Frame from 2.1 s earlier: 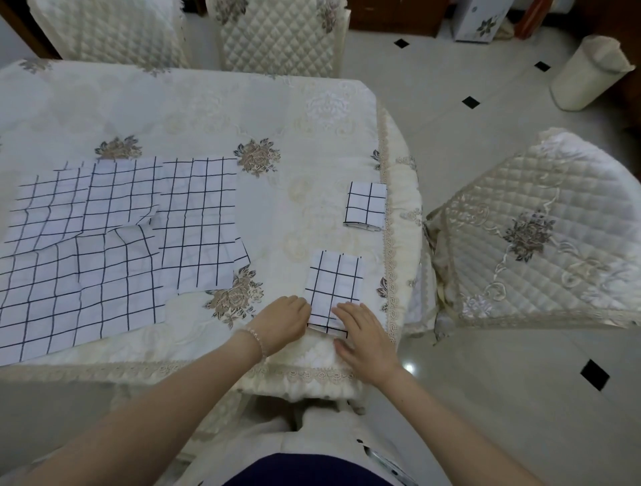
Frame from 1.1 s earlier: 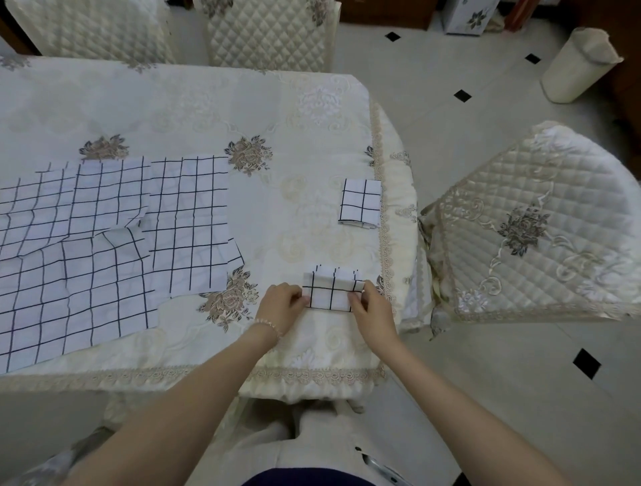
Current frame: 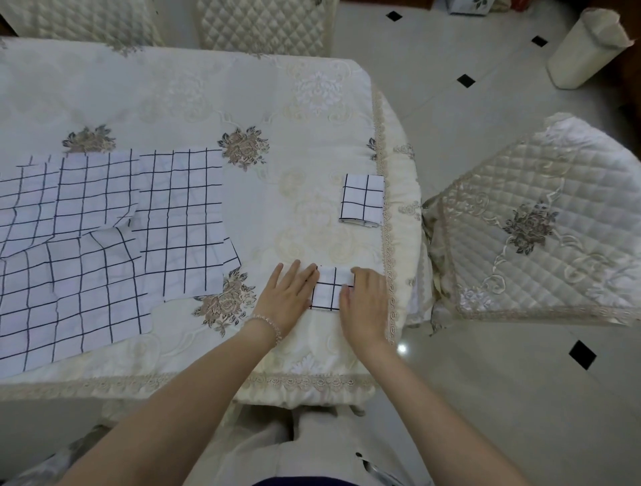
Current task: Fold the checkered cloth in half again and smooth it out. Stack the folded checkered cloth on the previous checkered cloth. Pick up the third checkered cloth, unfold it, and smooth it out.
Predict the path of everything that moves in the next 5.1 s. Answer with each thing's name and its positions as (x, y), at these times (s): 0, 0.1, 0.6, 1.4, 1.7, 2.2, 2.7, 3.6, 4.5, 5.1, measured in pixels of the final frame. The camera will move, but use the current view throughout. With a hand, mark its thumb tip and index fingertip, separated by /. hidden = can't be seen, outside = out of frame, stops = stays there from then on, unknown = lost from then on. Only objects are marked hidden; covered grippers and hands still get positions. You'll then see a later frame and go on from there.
white checkered cloth: (333, 289) (332, 288) (332, 290) (337, 275) (360, 221) (362, 196) (361, 208) (362, 202) (368, 201) (368, 201)
left hand: (303, 302)/(305, 280) (305, 294)/(309, 272) (309, 297)/(311, 267) (310, 276)/(300, 240) (343, 226)/(339, 235) (348, 199)/(342, 192) (349, 207)/(347, 180) (350, 196)/(344, 174) (161, 239)/(169, 237) (129, 318)/(109, 286)
right hand: (347, 287)/(353, 273) (316, 284)/(323, 260) (344, 290)/(352, 264) (351, 272)/(354, 270) (369, 227)/(367, 223) (380, 202)/(380, 203) (381, 214)/(382, 193) (386, 199)/(391, 192) (229, 211)/(212, 226) (138, 249)/(129, 261)

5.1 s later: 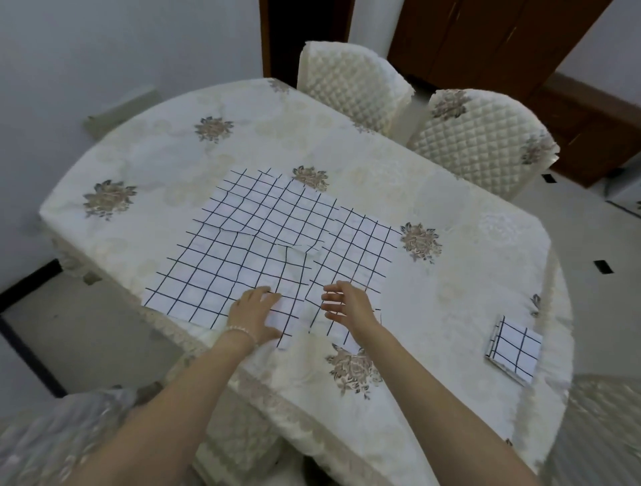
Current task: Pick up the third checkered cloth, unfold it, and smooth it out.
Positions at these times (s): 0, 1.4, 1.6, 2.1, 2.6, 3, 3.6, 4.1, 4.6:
white checkered cloth: (230, 282) (442, 301) (428, 313) (378, 390) (374, 376) (375, 368) (372, 371) (371, 368) (375, 357)
left hand: (281, 331)/(279, 294) (435, 275)/(423, 275) (431, 274)/(417, 257) (364, 300)/(353, 267) (358, 294)/(358, 264) (410, 307)/(410, 284) (373, 272)/(368, 249) (376, 345)/(377, 319) (372, 384)/(375, 352)
right hand: (334, 288)/(323, 293) (581, 294)/(587, 305) (558, 306)/(562, 316) (494, 336)/(502, 347) (482, 325)/(479, 325) (409, 289)/(413, 274) (456, 308)/(470, 298) (412, 355)/(423, 334) (414, 388)/(429, 364)

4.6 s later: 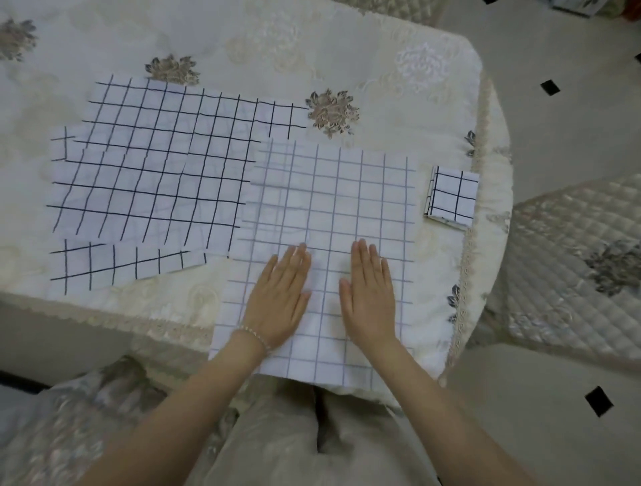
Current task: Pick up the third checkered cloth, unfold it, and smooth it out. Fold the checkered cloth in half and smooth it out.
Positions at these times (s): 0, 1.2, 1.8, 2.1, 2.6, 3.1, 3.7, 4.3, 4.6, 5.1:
white checkered cloth: (322, 256) (319, 265) (320, 257) (334, 248) (338, 214) (324, 246) (317, 256) (316, 252) stops
left hand: (306, 286)/(302, 253) (261, 382)/(289, 348) (281, 293)/(275, 311) (259, 260)/(253, 278) (249, 230)/(248, 226) (238, 250)/(225, 239) (237, 256)/(223, 262) (237, 251)/(226, 266) (271, 251)/(267, 235) (320, 245)/(318, 218)
right hand: (348, 274)/(361, 245) (362, 329)/(366, 293) (354, 355)/(351, 315) (416, 292)/(409, 287) (434, 212)/(436, 221) (408, 274)/(407, 280) (399, 243)/(404, 250) (392, 238)/(407, 230) (390, 245)/(393, 233) (393, 239)/(393, 229)

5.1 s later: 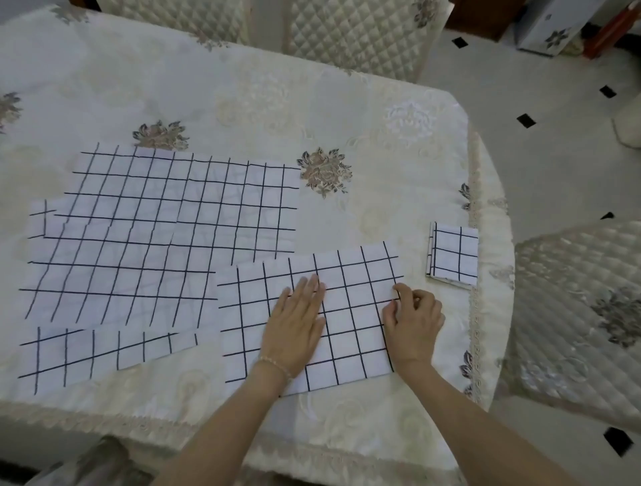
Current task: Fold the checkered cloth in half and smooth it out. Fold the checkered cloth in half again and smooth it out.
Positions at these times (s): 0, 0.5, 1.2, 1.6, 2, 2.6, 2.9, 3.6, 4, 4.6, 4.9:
white checkered cloth: (312, 321) (316, 321) (315, 320) (315, 319) (316, 318) (317, 318) (319, 318) (322, 327) (371, 357) (395, 340) (393, 345)
left hand: (319, 315)/(316, 285) (253, 296)/(245, 265) (253, 295)/(244, 264) (341, 346)/(331, 311) (246, 364)/(231, 330) (245, 364)/(231, 330) (247, 362)/(230, 332) (242, 396)/(223, 386) (348, 358)/(326, 340) (334, 338)/(321, 307) (336, 342)/(327, 317)
right hand: (396, 304)/(396, 292) (327, 295)/(333, 268) (363, 275)/(371, 247) (363, 277)/(371, 249) (363, 276)/(373, 246) (360, 339)/(366, 305) (395, 339)/(404, 306) (397, 345)/(404, 303) (332, 376)/(328, 373) (442, 359)/(450, 379) (445, 368)/(449, 381)

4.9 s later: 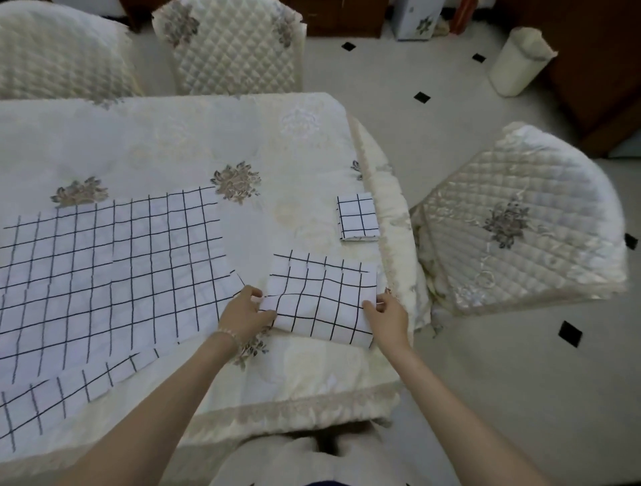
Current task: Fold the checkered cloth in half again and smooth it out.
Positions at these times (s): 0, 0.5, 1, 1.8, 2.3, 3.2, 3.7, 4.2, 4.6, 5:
white checkered cloth: (320, 299) (319, 297) (322, 294) (319, 292) (321, 292) (318, 294) (312, 298) (312, 315) (318, 319) (309, 307)
left hand: (274, 311)/(263, 295) (271, 305)/(256, 295) (297, 304)/(303, 282) (293, 292)/(292, 267) (295, 292)/(293, 266) (315, 338)/(319, 345) (308, 338)/(315, 333) (319, 370)/(317, 351) (285, 362)/(292, 350) (279, 331)/(268, 345)
right hand: (366, 303)/(371, 311) (373, 297)/(372, 301) (375, 295)/(378, 298) (308, 288)/(314, 268) (344, 298)/(359, 275) (348, 302)/(357, 275) (361, 336)/(351, 313) (354, 326)/(352, 328) (374, 347)/(362, 337) (345, 306)/(357, 314)

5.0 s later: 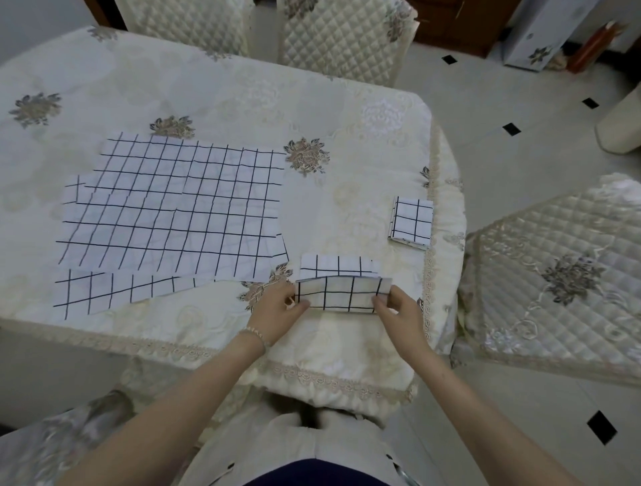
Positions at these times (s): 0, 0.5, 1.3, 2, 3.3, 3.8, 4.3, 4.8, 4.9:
white checkered cloth: (340, 288) (337, 280) (339, 282) (339, 283) (341, 283) (346, 282) (366, 280) (371, 298) (367, 305)
left hand: (306, 300)/(293, 308) (300, 283)/(288, 301) (328, 287)/(323, 262) (322, 287)/(315, 257) (310, 301)/(300, 306) (328, 297)/(324, 304) (358, 309)/(370, 300) (335, 312)/(339, 303) (323, 317)/(334, 314)
right hand: (375, 300)/(385, 311) (374, 281)/(373, 285) (372, 282)/(378, 272) (360, 277)/(371, 256) (348, 288)/(355, 261) (334, 299)/(343, 275) (368, 298)/(376, 282) (380, 328)/(375, 318) (383, 337)/(377, 321)

